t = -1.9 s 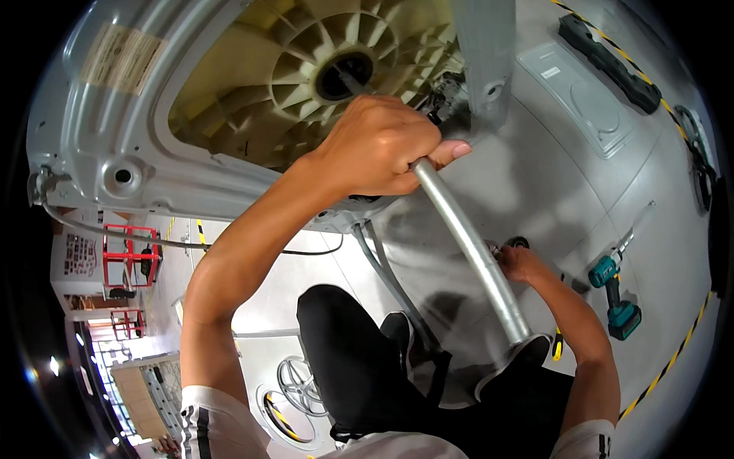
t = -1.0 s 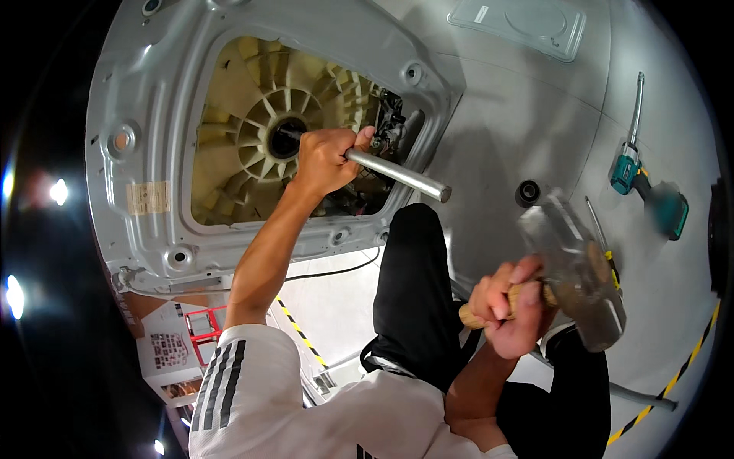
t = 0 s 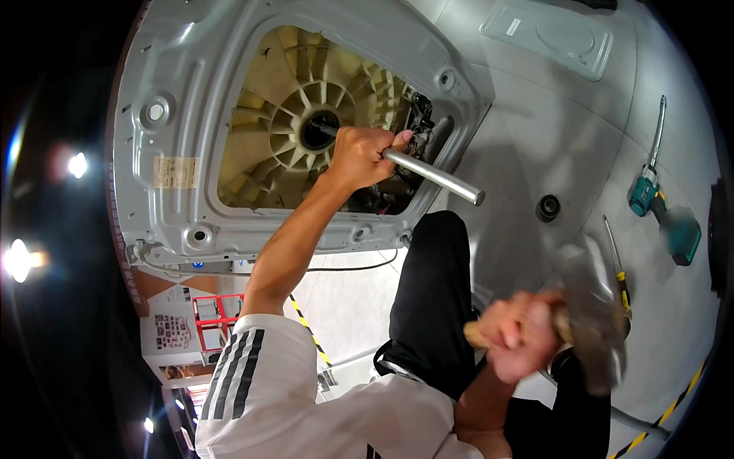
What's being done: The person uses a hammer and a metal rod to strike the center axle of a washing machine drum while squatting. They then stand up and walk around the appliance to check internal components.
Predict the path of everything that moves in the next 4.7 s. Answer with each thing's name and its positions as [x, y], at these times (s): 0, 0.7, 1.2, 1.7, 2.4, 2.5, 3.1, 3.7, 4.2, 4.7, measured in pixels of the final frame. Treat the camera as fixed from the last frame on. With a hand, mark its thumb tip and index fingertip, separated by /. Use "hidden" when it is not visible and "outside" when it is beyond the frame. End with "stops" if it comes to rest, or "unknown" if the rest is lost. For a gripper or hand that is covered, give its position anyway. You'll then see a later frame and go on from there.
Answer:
long steel rod: [397, 157] [396, 166] [414, 157] [430, 166] [412, 169] [409, 173] [401, 176] [396, 184] [396, 191] [392, 185]
wooden-handled sledge hammer: [573, 321] [517, 265] [549, 273] [571, 288] [551, 271] [547, 273] [550, 275] [519, 281] [520, 272] [533, 292]
left hand: [405, 137]/[380, 153] [404, 143]/[376, 160] [421, 140]/[397, 154] [436, 153]/[409, 163] [416, 159]/[395, 166] [411, 162]/[396, 168] [393, 167]/[387, 170] [397, 172]/[383, 176] [391, 177]/[376, 184] [395, 169]/[370, 176]
right hand: [531, 300]/[518, 309] [481, 259]/[483, 258] [521, 267]/[515, 259] [548, 281]/[541, 268] [519, 268]/[514, 264] [516, 266]/[511, 267] [521, 264]/[516, 271] [483, 275]/[487, 271] [488, 269]/[487, 260] [497, 286]/[499, 281]

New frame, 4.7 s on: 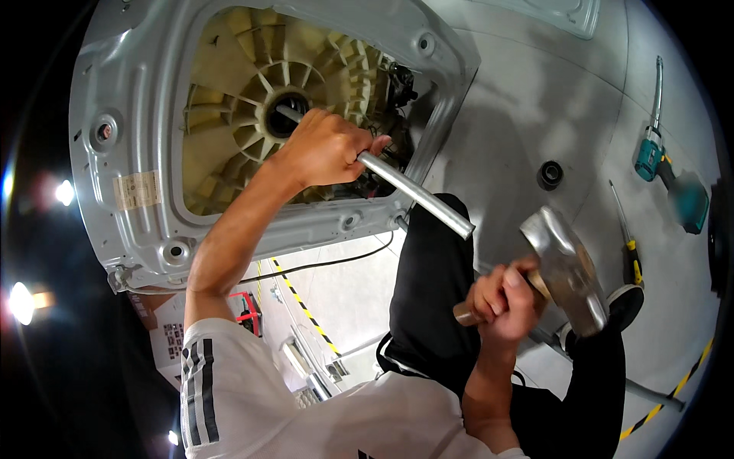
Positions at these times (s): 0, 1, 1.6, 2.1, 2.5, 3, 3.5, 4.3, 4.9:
long steel rod: [374, 164] [364, 172] [365, 168] [373, 145] [389, 149] [394, 136] [395, 138] [391, 165] [391, 144]
wooden-handled sledge hammer: [550, 279] [515, 285] [565, 376] [546, 338] [561, 294] [594, 260] [585, 342] [566, 361] [607, 342]
left hand: [376, 145]/[347, 158] [372, 152]/[340, 163] [376, 139]/[337, 154] [384, 120]/[355, 140] [393, 129]/[361, 148] [387, 128]/[375, 135] [375, 131]/[387, 123] [389, 156]/[372, 159] [380, 142]/[384, 138]
right hand: [508, 275]/[510, 269] [473, 283]/[475, 274] [525, 358]/[525, 354] [478, 327]/[481, 313] [518, 284]/[519, 272] [559, 267]/[567, 243] [569, 356]/[562, 324] [538, 340]/[512, 371] [589, 330]/[576, 328]

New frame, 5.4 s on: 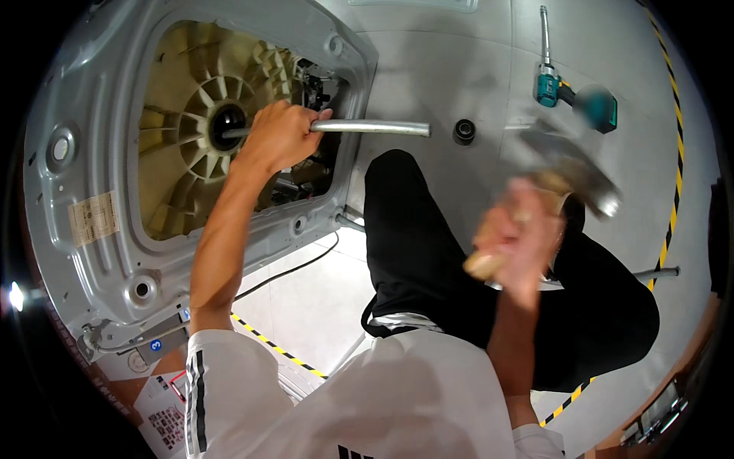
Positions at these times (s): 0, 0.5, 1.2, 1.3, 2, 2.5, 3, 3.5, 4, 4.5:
long steel rod: [326, 125] [330, 134] [327, 127] [324, 131] [322, 145] [338, 152] [329, 148] [323, 131] [332, 131] [333, 137]
wooden-handled sledge hammer: [556, 184] [470, 177] [524, 185] [544, 185] [495, 207] [474, 224] [493, 237] [472, 216] [463, 208] [502, 234]
left hand: [319, 125]/[316, 127] [322, 138]/[317, 137] [310, 130]/[318, 120] [307, 134]/[315, 125] [314, 141]/[302, 145] [317, 150]/[321, 146] [325, 140]/[308, 146] [314, 126]/[310, 128] [315, 131]/[324, 124] [330, 127]/[311, 141]
right hand: [518, 183]/[512, 201] [446, 197]/[450, 215] [503, 191]/[496, 201] [526, 190]/[516, 196] [462, 221]/[463, 229] [445, 238]/[444, 248] [464, 246]/[463, 253] [448, 229]/[444, 255] [425, 219]/[433, 240] [474, 239]/[472, 250]

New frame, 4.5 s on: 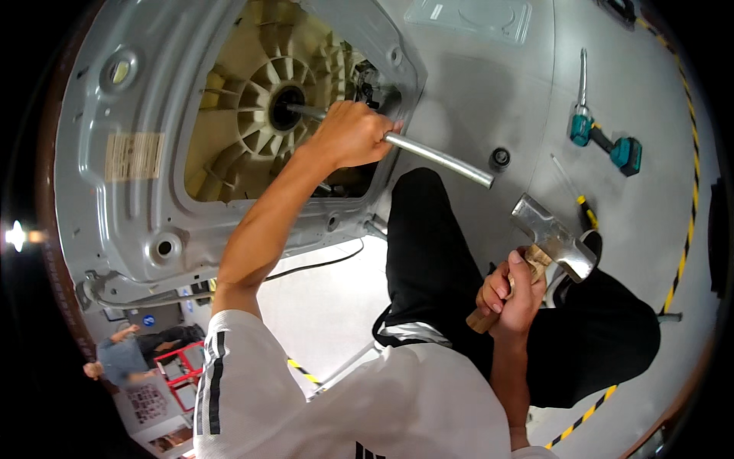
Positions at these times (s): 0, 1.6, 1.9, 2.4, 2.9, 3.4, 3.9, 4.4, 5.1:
long steel rod: [397, 139] [397, 125] [396, 132] [407, 131] [392, 127] [390, 126] [389, 129] [390, 134] [389, 136]
wooden-handled sledge hammer: [541, 251] [631, 244] [578, 228] [547, 233] [567, 235] [566, 211] [552, 203] [580, 228] [524, 204]
left hand: [396, 129]/[375, 138] [394, 119]/[380, 124] [394, 126]/[382, 131] [400, 127]/[392, 126] [391, 122]/[381, 128] [388, 123]/[376, 127] [385, 129]/[378, 132] [385, 130]/[373, 132] [382, 137]/[375, 136]
right hand: [517, 253]/[513, 263] [590, 228]/[578, 228] [549, 228]/[545, 230] [522, 239]/[519, 250] [544, 237]/[539, 246] [542, 218]/[532, 241] [536, 210]/[531, 224] [561, 227]/[554, 237] [491, 218]/[494, 227]

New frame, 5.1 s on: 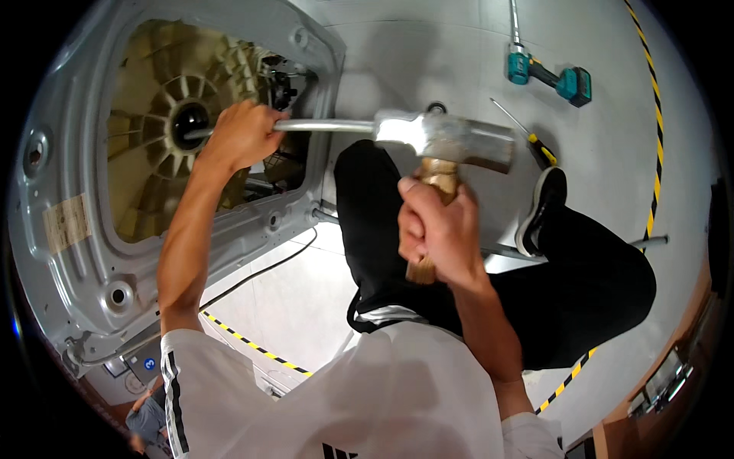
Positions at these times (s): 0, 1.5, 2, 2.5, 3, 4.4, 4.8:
long steel rod: [289, 125] [291, 118] [274, 117] [291, 131] [288, 125] [285, 111] [283, 108]
wooden-handled sledge hammer: [440, 158] [526, 189] [457, 177] [521, 191] [582, 216] [623, 225] [392, 220]
left hand: [282, 129]/[276, 130] [273, 122]/[281, 111] [262, 106]/[263, 102] [285, 121]/[267, 133] [283, 113]/[271, 126] [280, 108]/[269, 117] [272, 113]/[277, 101]
right hand: [403, 184]/[412, 193] [502, 197]/[497, 208] [416, 189]/[421, 205] [496, 195]/[491, 203] [551, 214]/[545, 216] [582, 203]/[566, 233] [369, 245]/[377, 245]

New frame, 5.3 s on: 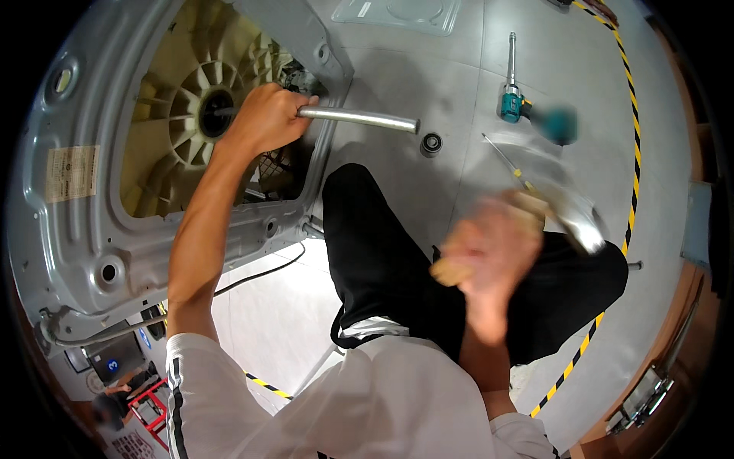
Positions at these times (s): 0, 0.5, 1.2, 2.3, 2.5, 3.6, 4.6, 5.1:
long steel rod: [312, 111] [324, 121] [309, 111] [316, 118] [304, 117] [314, 146] [302, 139] [298, 140]
wooden-handled sledge hammer: [539, 204] [545, 197] [479, 172] [521, 183] [593, 194] [469, 226] [528, 215] [457, 222]
left hand: [311, 108]/[302, 113] [313, 127]/[312, 121] [305, 111]/[296, 114] [301, 125]/[302, 116] [295, 120]/[295, 116] [300, 143]/[300, 140] [292, 134]/[293, 135] [293, 130]/[287, 132]
right hand: [485, 195]/[483, 208] [516, 199]/[514, 203] [445, 183]/[451, 190] [500, 188]/[500, 205] [566, 187]/[554, 196] [448, 234]/[447, 247] [504, 221]/[500, 241] [424, 229]/[426, 238]

